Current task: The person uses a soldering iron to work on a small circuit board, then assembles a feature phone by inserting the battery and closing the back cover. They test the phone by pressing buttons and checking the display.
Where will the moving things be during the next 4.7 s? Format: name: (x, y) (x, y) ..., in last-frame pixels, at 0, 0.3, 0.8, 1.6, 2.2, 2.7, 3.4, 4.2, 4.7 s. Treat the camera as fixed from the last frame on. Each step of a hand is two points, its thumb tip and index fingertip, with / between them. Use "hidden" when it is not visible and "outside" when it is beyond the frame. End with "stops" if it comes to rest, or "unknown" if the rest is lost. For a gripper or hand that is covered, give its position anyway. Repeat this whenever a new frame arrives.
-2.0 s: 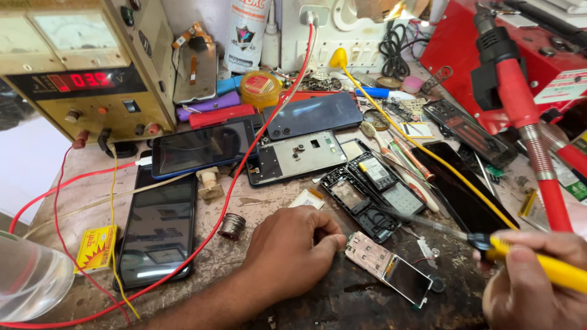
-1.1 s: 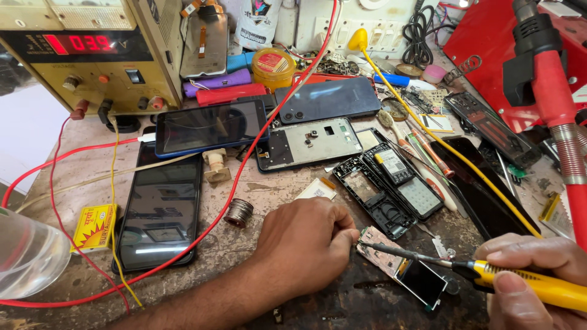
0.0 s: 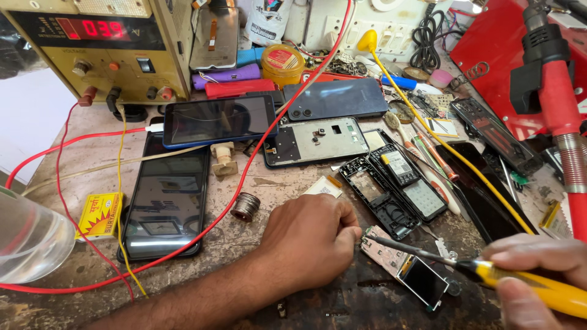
yellow soldering iron: (493, 275) (497, 276) (489, 274) (484, 273) (482, 270) (484, 271) (496, 275) (534, 292) (527, 293)
left hand: (353, 233)/(348, 236) (353, 234)/(348, 236) (353, 233)/(349, 234) (351, 232)/(348, 235) (350, 234)/(348, 236) (352, 234)/(348, 234) (352, 235)/(348, 235) (356, 244)/(366, 234) (352, 243)/(361, 237)
right hand: (503, 273)/(508, 257) (512, 272)/(518, 269) (503, 274)/(504, 260) (497, 270)/(498, 255) (498, 268)/(499, 262) (498, 271)/(500, 255) (511, 270)/(513, 264) (553, 292)/(543, 295) (542, 289)/(537, 292)

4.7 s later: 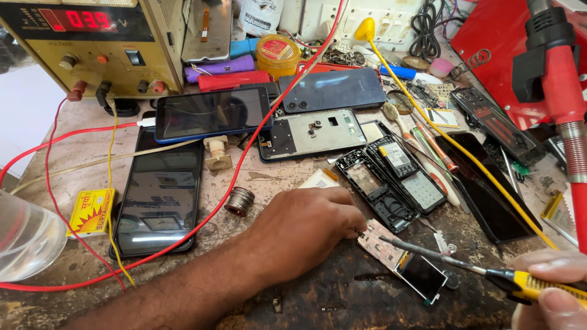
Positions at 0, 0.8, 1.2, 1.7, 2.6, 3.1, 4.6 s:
yellow soldering iron: (528, 285) (492, 274) (511, 277) (507, 278) (549, 302) (581, 321) (538, 231)
dark metal tweezers: (425, 156) (425, 156) (425, 156) (425, 156) (425, 156) (425, 156) (337, 207)
left hand: (349, 236)/(359, 231) (348, 234)/(352, 231) (348, 231)/(349, 233) (345, 236)/(348, 235) (343, 201)/(349, 191) (391, 155)/(402, 148) (349, 245)/(359, 229)
right hand: (544, 281)/(539, 284) (508, 272)/(512, 269) (524, 275)/(525, 272) (520, 277)/(522, 267) outside/(582, 292) outside (477, 233)/(527, 225)

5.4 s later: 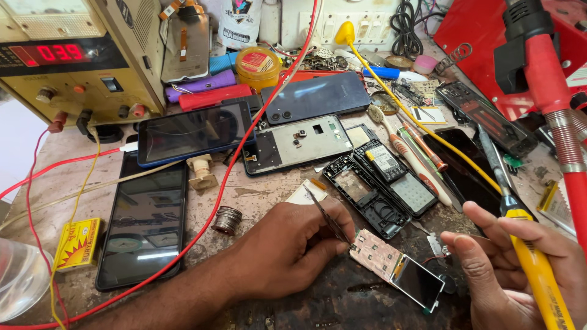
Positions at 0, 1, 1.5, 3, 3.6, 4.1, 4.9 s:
yellow soldering iron: (523, 231) (525, 233) (518, 317) (477, 300) (508, 298) (442, 256) (442, 256)
dark metal tweezers: (328, 217) (324, 203) (329, 199) (333, 197) (334, 198) (331, 197) (327, 198)
right hand: (469, 236)/(512, 225) (519, 241)/(545, 214) (504, 281)/(489, 260) (487, 281)/(469, 279) (507, 294)/(490, 289) (390, 299)/(426, 268) (380, 288)/(422, 241)

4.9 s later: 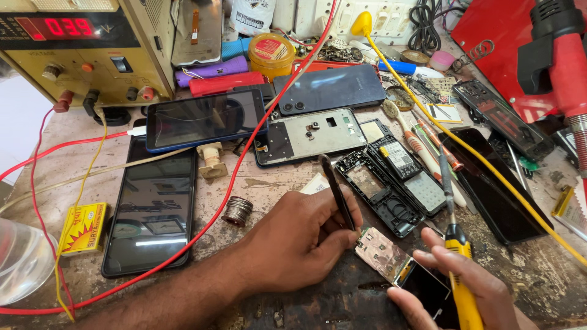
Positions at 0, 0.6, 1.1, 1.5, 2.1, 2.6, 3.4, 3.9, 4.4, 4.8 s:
yellow soldering iron: (458, 257) (528, 299) (527, 76) (490, 80) (553, 252) (511, 270) (505, 271) (500, 269) (502, 263) (497, 262)
right hand: (391, 286)/(439, 241) (470, 264)/(503, 242) (495, 75)/(507, 72) (462, 79)/(475, 78) (543, 248)/(549, 232) (525, 273)/(531, 247) (517, 268)/(532, 250) (501, 270)/(517, 253) (506, 264)/(520, 248) (499, 265)/(511, 245)

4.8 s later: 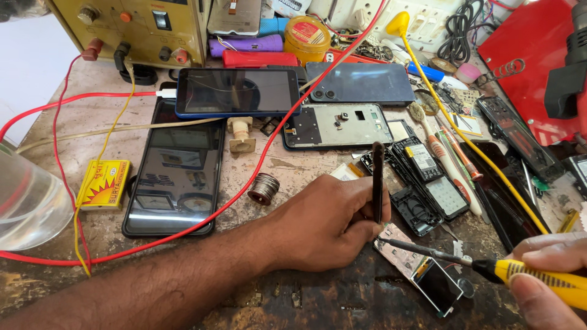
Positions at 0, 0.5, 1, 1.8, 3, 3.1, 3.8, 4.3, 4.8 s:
yellow soldering iron: (512, 272) (507, 271) (509, 273) (512, 273) (525, 273) (554, 278) (477, 247) (486, 245) (495, 241)
small circuit board with display: (418, 268) (418, 268) (418, 268) (418, 268) (418, 268) (418, 268) (419, 270) (423, 272) (426, 258)
dark metal tweezers: (378, 183) (377, 184) (377, 184) (378, 183) (378, 184) (378, 183) (372, 180) (390, 170) (395, 173)
left hand: (371, 227)/(377, 216) (372, 226)/(378, 217) (373, 226)/(377, 217) (373, 226)/(378, 217) (377, 227)/(379, 216) (375, 229)/(380, 217) (378, 224)/(385, 208) (384, 205)/(368, 205) (389, 232)/(351, 219)
right hand: (515, 275)/(529, 258) (509, 274)/(530, 263) (515, 278)/(534, 270) (517, 275)/(534, 257) (509, 279)/(538, 262) (513, 283)/(543, 263) (404, 274)/(462, 246) (406, 278)/(456, 240) (431, 274)/(447, 243)

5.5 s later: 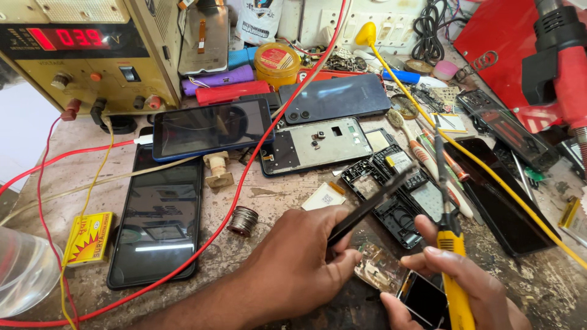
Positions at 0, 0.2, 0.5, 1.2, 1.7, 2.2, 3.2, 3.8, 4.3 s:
yellow soldering iron: (450, 248) (435, 247) (479, 247) outside (527, 42) (537, 55) stops
small circuit board with display: (404, 281) (396, 285) (405, 276) (405, 276) (405, 276) (405, 276) (440, 266) (536, 229) (524, 235)
dark metal tweezers: (370, 204) (328, 192) (299, 136) (325, 134) (334, 140) (324, 162) (321, 170) (300, 192) (300, 192)
black feature phone housing frame: (382, 203) (382, 203) (382, 203) (382, 203) (382, 203) (382, 203) (382, 203) (374, 188) (394, 259)
left hand: (356, 259)/(330, 253) (353, 217)/(318, 233) (316, 169)/(318, 192) (329, 175)/(346, 179) (335, 174)/(331, 166) (308, 185)/(313, 156) (324, 194)/(306, 167) (405, 241)/(406, 231) (342, 291)/(344, 289)
right hand: (389, 292)/(427, 244) (382, 292)/(424, 248) (413, 291)/(449, 234) outside (502, 58)/(526, 36) (445, 256)/(454, 234) (433, 274)/(446, 246) (571, 240)/(516, 219) (558, 241)/(515, 221)

